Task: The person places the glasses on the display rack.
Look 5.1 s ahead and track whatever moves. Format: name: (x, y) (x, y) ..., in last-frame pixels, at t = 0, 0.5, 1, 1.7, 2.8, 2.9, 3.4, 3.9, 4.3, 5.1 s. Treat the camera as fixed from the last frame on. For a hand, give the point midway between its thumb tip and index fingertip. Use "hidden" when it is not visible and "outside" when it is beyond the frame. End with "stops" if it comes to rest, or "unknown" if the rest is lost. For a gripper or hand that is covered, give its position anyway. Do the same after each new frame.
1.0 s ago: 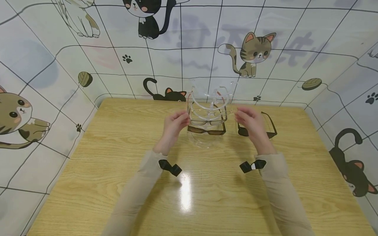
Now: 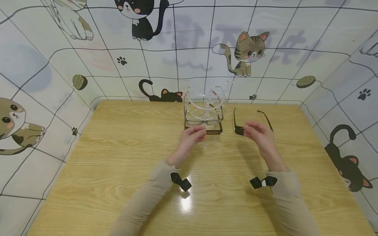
black sunglasses: (255, 131) (255, 131) (255, 131) (253, 132) (254, 132) (255, 133) (261, 133) (269, 133) (275, 132) (280, 129)
left hand: (208, 130) (221, 134) (237, 135) (242, 130) (238, 123) (239, 123) (245, 124) (252, 122) (256, 119) (259, 115)
right hand: (248, 125) (256, 129) (263, 131) (276, 130) (276, 128) (276, 129) (285, 129) (295, 129) (303, 128) (311, 124)

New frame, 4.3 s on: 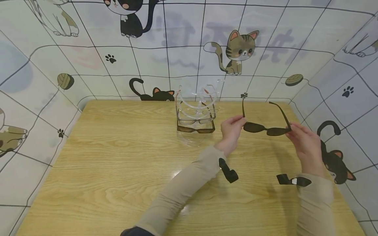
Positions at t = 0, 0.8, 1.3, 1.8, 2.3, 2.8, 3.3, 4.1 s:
black sunglasses: (266, 129) (271, 126) (271, 120) (265, 113) (252, 106) (234, 100) (216, 94) (205, 94)
left hand: (248, 117) (251, 112) (250, 106) (243, 99) (228, 92) (209, 86) (191, 81) (181, 83)
right hand: (292, 124) (300, 121) (302, 113) (297, 105) (285, 96) (265, 88) (245, 82) (231, 84)

